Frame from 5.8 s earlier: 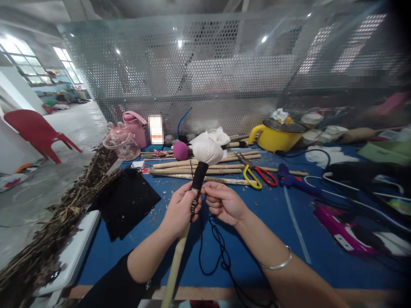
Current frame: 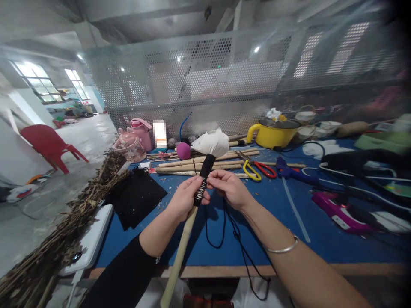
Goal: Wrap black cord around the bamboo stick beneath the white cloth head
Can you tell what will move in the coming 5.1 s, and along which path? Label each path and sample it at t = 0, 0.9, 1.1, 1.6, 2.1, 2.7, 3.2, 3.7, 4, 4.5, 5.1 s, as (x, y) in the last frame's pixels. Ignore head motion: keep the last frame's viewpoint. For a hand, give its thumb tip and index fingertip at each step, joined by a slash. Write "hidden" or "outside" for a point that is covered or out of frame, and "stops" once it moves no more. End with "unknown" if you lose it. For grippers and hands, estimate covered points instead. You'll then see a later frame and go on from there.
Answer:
right hand: (209, 178)/(209, 181) (205, 181)/(205, 184) (207, 180)/(209, 185) (205, 181)/(206, 186) (206, 182)/(207, 186) (205, 186)/(206, 189) (205, 183)/(207, 187) (204, 182)/(208, 185) (205, 182)/(208, 186) stops

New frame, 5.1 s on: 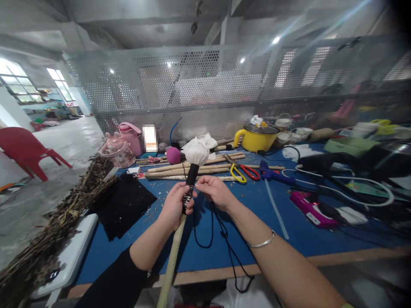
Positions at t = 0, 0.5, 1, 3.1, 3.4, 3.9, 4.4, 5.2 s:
bamboo stick with white cloth head: (184, 216) (183, 216) (188, 217) (151, 197) (152, 199) (153, 199) (161, 205) (176, 209)
black cord: (223, 232) (221, 232) (223, 231) (214, 207) (221, 212) (208, 240) (209, 265) (207, 239)
left hand: (191, 186)/(190, 186) (190, 186)/(189, 185) (194, 185)/(199, 190) (153, 166)/(154, 171) (155, 167)/(157, 172) (159, 169)/(161, 174) (176, 174)/(175, 179) (189, 178)/(189, 175)
right hand: (194, 185)/(199, 188) (194, 185)/(198, 189) (195, 185)/(197, 188) (182, 133)/(181, 139) (201, 58)/(199, 73) unknown

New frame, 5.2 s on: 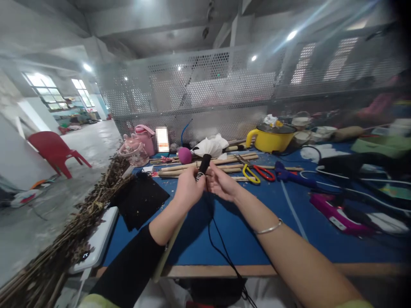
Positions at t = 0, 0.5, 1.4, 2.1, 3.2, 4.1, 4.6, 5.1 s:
bamboo stick with white cloth head: (188, 205) (187, 203) (196, 209) (196, 208) (193, 211) (194, 209) (195, 211) (196, 215)
black cord: (218, 235) (214, 226) (217, 229) (220, 232) (218, 231) (218, 229) (219, 232) (219, 235)
left hand: (201, 176)/(200, 174) (201, 176)/(200, 174) (208, 183)/(205, 181) (205, 181)/(205, 182) (203, 182)/(202, 188) (201, 183)/(200, 186) (202, 183)/(203, 181) (210, 188)/(203, 182)
right hand: (209, 163)/(203, 177) (207, 172)/(209, 179) (203, 178)/(204, 182) (210, 177)/(212, 183) (201, 183)/(201, 181) (202, 182)/(205, 186) (203, 182)/(206, 182) (204, 180)/(207, 181)

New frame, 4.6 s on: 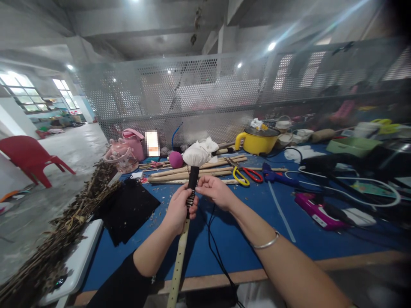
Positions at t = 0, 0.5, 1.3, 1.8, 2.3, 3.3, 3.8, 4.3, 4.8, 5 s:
black cord: (213, 240) (213, 243) (217, 239) (218, 240) (225, 235) (223, 239) (227, 237) (228, 240) (231, 238) (231, 238)
left hand: (194, 189)/(195, 187) (202, 194)/(195, 187) (196, 188)/(194, 188) (201, 197)/(195, 192) (195, 186)/(196, 191) (201, 195)/(193, 189) (196, 190)/(187, 187) stops

